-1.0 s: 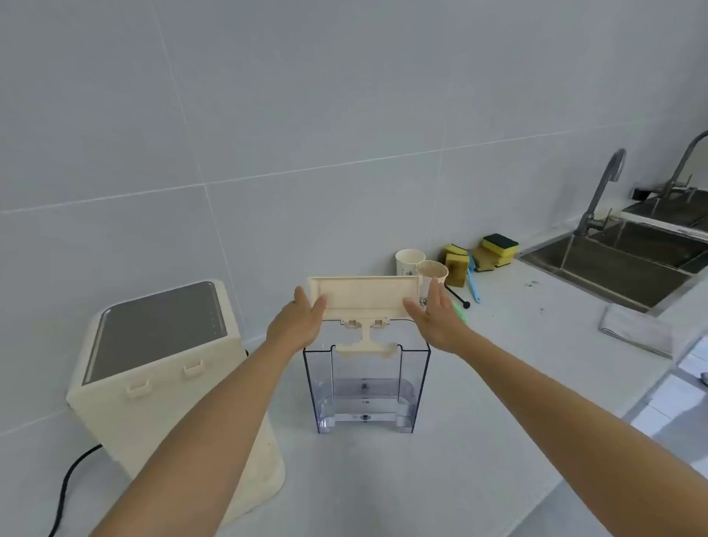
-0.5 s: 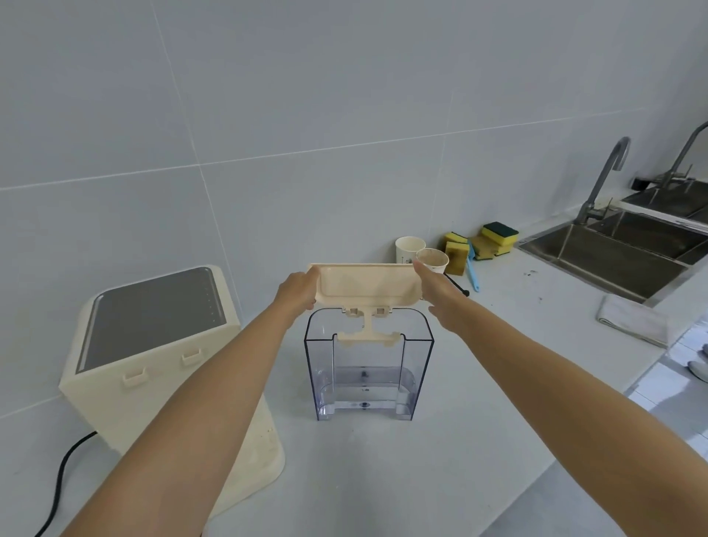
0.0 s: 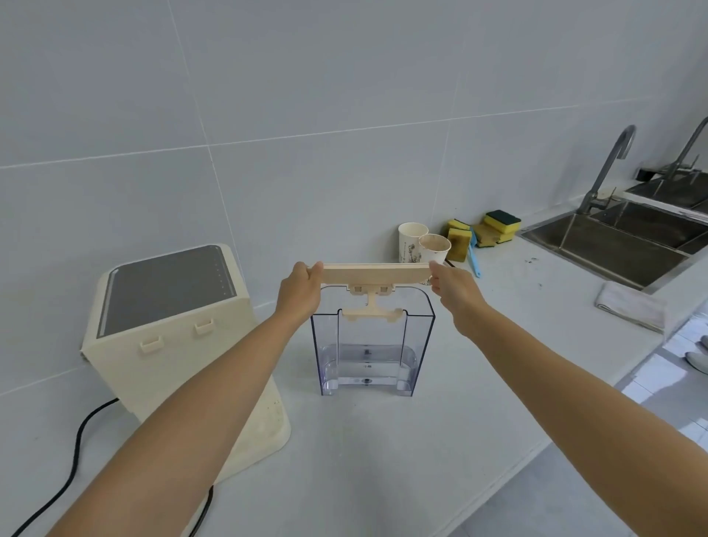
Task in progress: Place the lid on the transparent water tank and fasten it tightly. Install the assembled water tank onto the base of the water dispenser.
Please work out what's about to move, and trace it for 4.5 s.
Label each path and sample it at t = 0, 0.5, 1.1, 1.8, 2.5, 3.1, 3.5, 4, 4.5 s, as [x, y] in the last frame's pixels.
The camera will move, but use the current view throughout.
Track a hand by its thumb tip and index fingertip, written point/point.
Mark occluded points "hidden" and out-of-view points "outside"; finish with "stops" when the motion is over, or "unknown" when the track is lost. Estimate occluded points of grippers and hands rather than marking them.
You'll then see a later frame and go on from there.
cream plastic tank lid: [375, 275] [375, 297] [372, 298] [372, 304] [366, 320] [367, 314] [362, 322] stops
transparent water tank: [371, 348] [371, 348] [371, 351] [369, 357] [366, 392] [369, 414] [369, 385] [364, 377] [364, 377]
left hand: [317, 261]/[316, 279] [315, 299]/[315, 303] [324, 309]/[302, 322] [337, 288]/[319, 303] [353, 271]/[338, 265] [399, 375]/[386, 357] [362, 364]/[361, 352] [323, 349]/[336, 330] [327, 367]/[277, 322]
right hand: [431, 264]/[432, 268] [435, 306]/[427, 321] [419, 282]/[425, 282] [398, 311]/[421, 315] [377, 301]/[411, 326] [346, 291]/[341, 287] [365, 293]/[365, 285] [411, 319]/[394, 311] [394, 355]/[407, 304]

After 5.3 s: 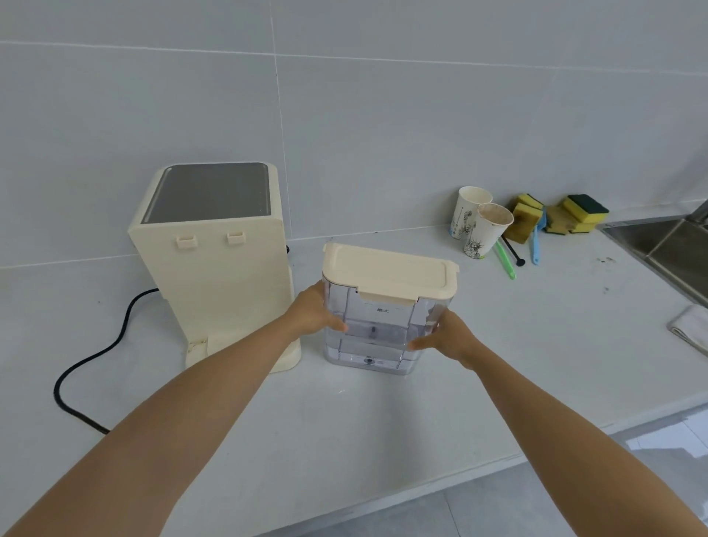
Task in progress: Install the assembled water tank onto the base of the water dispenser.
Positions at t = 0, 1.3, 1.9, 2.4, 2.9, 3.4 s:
cream plastic tank lid: [389, 272] [253, 234] [261, 244] [263, 261] stops
transparent water tank: [379, 329] [257, 309] [261, 312] [263, 326] stops
left hand: [351, 329]/[336, 287] [213, 324]/[212, 289] [221, 322]/[215, 285] [221, 336]/[217, 298] [222, 337]/[222, 298] [221, 340]/[224, 306]
right hand: [407, 348]/[423, 324] [294, 324]/[295, 297] [293, 325]/[306, 297] [292, 340]/[304, 309] stops

